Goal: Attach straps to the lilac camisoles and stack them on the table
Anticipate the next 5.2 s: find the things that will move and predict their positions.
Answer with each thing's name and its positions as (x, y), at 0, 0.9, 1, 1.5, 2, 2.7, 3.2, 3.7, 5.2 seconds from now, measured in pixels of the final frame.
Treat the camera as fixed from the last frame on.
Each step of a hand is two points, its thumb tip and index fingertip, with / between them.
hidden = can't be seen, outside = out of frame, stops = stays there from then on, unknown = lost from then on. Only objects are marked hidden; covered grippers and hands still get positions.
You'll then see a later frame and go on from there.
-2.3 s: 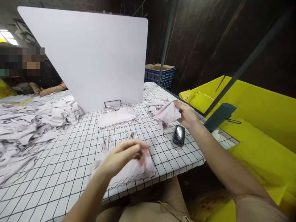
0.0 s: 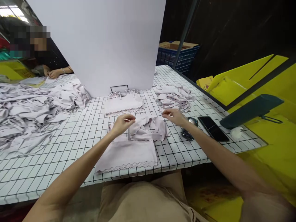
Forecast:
lilac camisole: (149, 128) (144, 98) (142, 92) (122, 83) (122, 125) (127, 151) (128, 152) (130, 153) (130, 150)
left hand: (136, 122)/(136, 120) (120, 77)/(119, 86) (113, 73)/(112, 83) (84, 73)/(79, 73) (93, 127)/(95, 126) (97, 166)/(108, 158) (103, 121)/(105, 119) (109, 117)/(110, 116) (112, 104)/(114, 103)
right hand: (160, 117)/(162, 116) (170, 78)/(174, 80) (173, 66)/(176, 69) (150, 66)/(158, 63) (144, 117)/(145, 118) (147, 167)/(142, 152) (123, 113)/(122, 114) (115, 109)/(115, 111) (132, 99)/(134, 100)

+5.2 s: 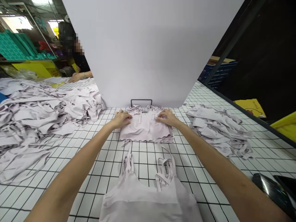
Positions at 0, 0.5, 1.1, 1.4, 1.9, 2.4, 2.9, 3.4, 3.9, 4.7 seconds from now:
lilac camisole: (149, 205) (149, 205) (149, 205) (149, 205) (149, 205) (149, 205) (149, 205) outside outside outside
lilac camisole: (145, 126) (146, 122) (147, 120) (147, 120) (146, 121) stops
left hand: (130, 121)/(132, 120) (130, 114)/(129, 113) (128, 115)/(124, 117) (128, 119)/(124, 115) (123, 120)/(124, 117) (134, 129)/(132, 119) (106, 150)/(108, 145) (116, 177)/(127, 179) (129, 216)/(131, 198) (125, 209)/(120, 197)
right hand: (156, 118)/(158, 119) (162, 113)/(164, 114) (164, 116)/(168, 118) (163, 118)/(169, 121) (169, 121)/(170, 122) (157, 126)/(157, 117) (123, 138)/(122, 140) (125, 174)/(122, 177) (135, 198)/(129, 201) (131, 199)/(130, 204)

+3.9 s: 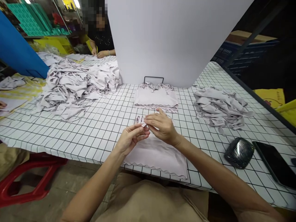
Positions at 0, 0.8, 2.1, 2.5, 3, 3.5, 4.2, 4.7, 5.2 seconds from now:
left hand: (145, 127)/(145, 126) (138, 140)/(135, 134) (137, 138)/(137, 141) (137, 137)/(137, 141) (138, 139)/(135, 139) (138, 139)/(135, 138) (140, 150)/(138, 131) (158, 113)/(163, 109) (165, 111)/(162, 112)
right hand: (147, 123)/(144, 124) (144, 130)/(143, 132) (138, 136)/(137, 138) (141, 135)/(141, 142) (137, 109)/(140, 117) (136, 113)/(139, 117) (170, 160)/(170, 139) (164, 111)/(165, 112) (170, 111)/(171, 112)

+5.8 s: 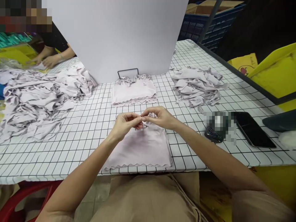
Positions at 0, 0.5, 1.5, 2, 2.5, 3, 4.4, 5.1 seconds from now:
lilac camisole: (138, 148) (137, 149) (134, 147) (133, 146) (132, 146) (131, 146) (127, 144) (126, 143)
left hand: (145, 117)/(143, 120) (142, 139)/(139, 138) (143, 137)/(141, 140) stops
right hand: (142, 119)/(142, 119) (144, 131)/(145, 134) (141, 136)/(142, 139) (141, 135)/(141, 139) (140, 136)/(141, 139) (140, 137)/(140, 139) (142, 136)/(141, 140) (141, 132)/(146, 134)

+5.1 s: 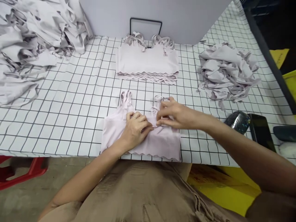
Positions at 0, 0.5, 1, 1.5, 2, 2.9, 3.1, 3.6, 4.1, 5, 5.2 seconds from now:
lilac camisole: hidden hidden hidden (240, 73) (233, 65) (250, 57) (275, 34) hidden hidden (243, 22) hidden
left hand: (153, 126)/(150, 128) (150, 129)/(152, 122) (136, 140)/(125, 117) (108, 129)/(104, 111) (177, 156)/(172, 135) (183, 127)/(176, 124) (196, 78)/(185, 79) unknown
right hand: (155, 120)/(160, 123) (167, 89)/(166, 91) (157, 143)/(172, 124) (225, 81)/(225, 77) (260, 47)/(252, 59) outside/(282, 30) outside unknown

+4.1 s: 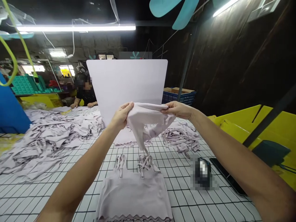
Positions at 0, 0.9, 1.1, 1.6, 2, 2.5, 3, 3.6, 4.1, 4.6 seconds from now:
lilac camisole: (148, 120) (142, 131) (146, 140) (141, 170) (136, 144) (130, 138) (114, 141) (121, 144) (120, 135) (128, 137)
left hand: (137, 102)/(135, 106) (140, 142)/(137, 138) (133, 144)/(132, 148) (100, 174)/(99, 172) (110, 144)/(111, 155) (130, 104)/(125, 115) (116, 129)/(119, 130) (113, 112)/(113, 113) (122, 109)/(128, 104) (133, 114)/(140, 106)

